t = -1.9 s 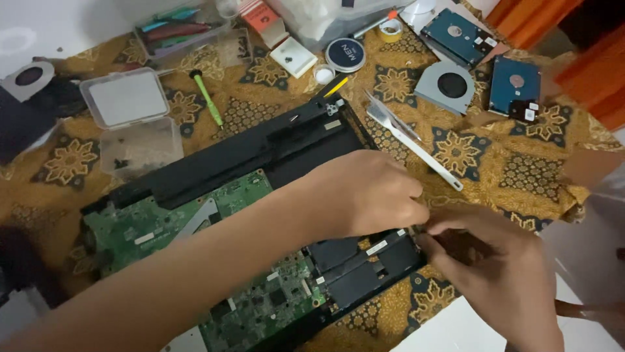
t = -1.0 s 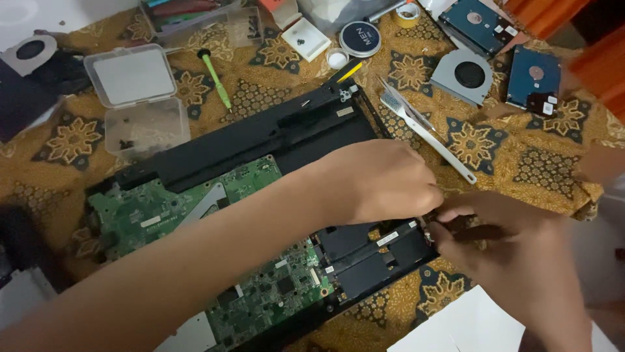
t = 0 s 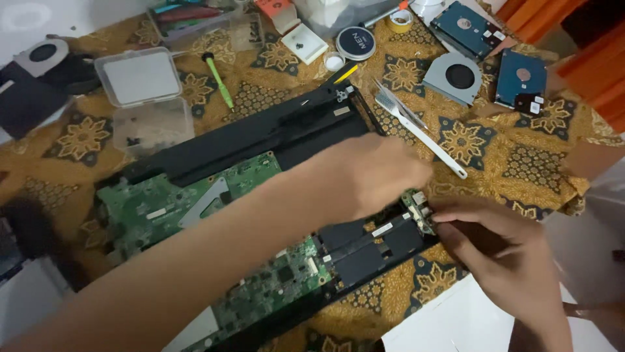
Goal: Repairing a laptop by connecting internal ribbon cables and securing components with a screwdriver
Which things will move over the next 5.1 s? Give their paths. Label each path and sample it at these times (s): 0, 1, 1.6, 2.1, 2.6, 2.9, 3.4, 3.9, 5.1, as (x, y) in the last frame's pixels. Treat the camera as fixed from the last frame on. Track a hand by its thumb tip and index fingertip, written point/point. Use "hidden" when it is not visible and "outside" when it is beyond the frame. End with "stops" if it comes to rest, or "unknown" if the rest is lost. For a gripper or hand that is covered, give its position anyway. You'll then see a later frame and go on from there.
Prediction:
small green USB port board: (418, 211) (417, 223) (417, 219) (409, 214) (411, 204) (410, 202) (401, 212) (431, 209) (403, 203)
left hand: (382, 181)/(385, 195) outside/(215, 308) outside/(207, 312) outside/(207, 311) outside/(206, 311) outside/(205, 313) outside/(190, 309) outside/(188, 315) outside/(190, 320)
right hand: (441, 227)/(431, 218) (403, 204)/(424, 210) (406, 203)/(419, 189) (415, 227)/(421, 182) (413, 226)/(426, 182) (412, 224)/(422, 178) (370, 278)/(380, 170) (434, 192)/(429, 168) (423, 191)/(418, 190)

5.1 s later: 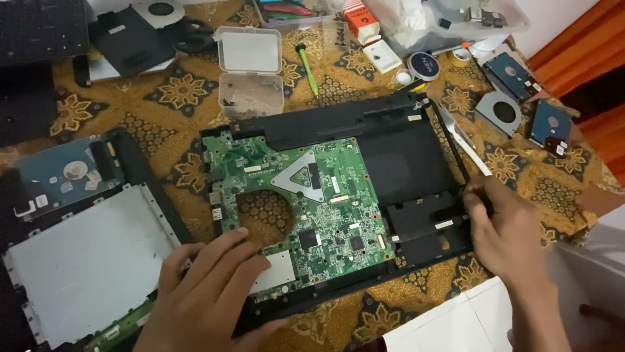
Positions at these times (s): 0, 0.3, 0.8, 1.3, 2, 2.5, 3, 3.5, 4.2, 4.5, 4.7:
small green USB port board: (467, 198) (466, 196) (465, 212) stops
left hand: (291, 319)/(268, 265) (290, 319)/(271, 262) (294, 324)/(276, 262) (274, 289)/(272, 265) (271, 285)/(226, 202) (249, 220)/(204, 170) (253, 277)/(214, 186) (251, 349)/(244, 251) (267, 336)/(255, 255) (269, 334)/(269, 252) (270, 333)/(269, 253)
right hand: (474, 195)/(467, 195) (475, 197)/(467, 195) (435, 190)/(446, 186) (338, 177)/(369, 192) (358, 156)/(373, 162) (346, 175)/(366, 170) (349, 168)/(360, 157) (322, 164)/(343, 158) (391, 219)/(384, 196) (393, 247)/(387, 206) (392, 246)/(391, 206)

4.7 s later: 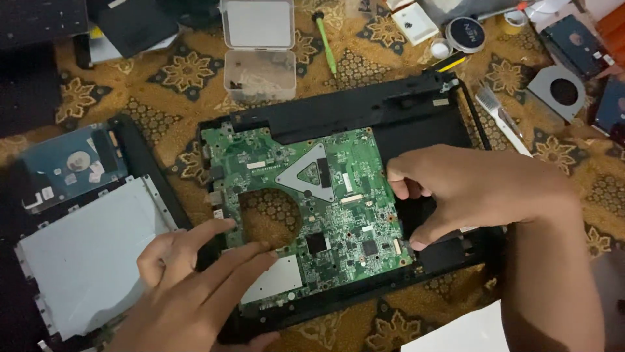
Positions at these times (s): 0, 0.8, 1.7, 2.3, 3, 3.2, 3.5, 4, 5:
small green USB port board: (506, 219) (506, 219) (506, 219) (505, 207) (500, 208) (501, 207) (500, 207) (496, 202) (498, 209)
left hand: (279, 334)/(279, 252) (284, 331)/(280, 265) (281, 334)/(288, 259) (250, 294)/(259, 247) (255, 293)/(264, 249) (207, 263)/(250, 247) (186, 241)/(246, 233) (273, 305)/(276, 263) (258, 293)/(275, 265)
right hand: (414, 250)/(416, 205) (386, 245)/(408, 209) (407, 250)/(402, 242) (522, 221)/(522, 207) (509, 228)/(503, 204) (510, 238)/(510, 204) (511, 233)/(514, 202) (503, 234)/(507, 199) (464, 76)/(464, 73)

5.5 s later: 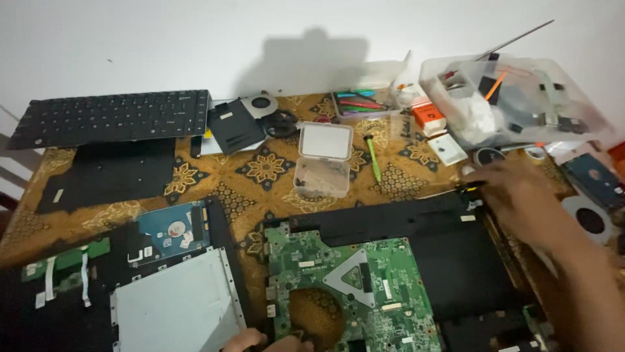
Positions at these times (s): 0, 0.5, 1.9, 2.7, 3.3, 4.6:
right hand: (488, 195)/(466, 180) (491, 198)/(485, 185) (487, 208)/(482, 190) (534, 340)/(546, 300) (542, 252)/(554, 258) (526, 219)/(528, 229)

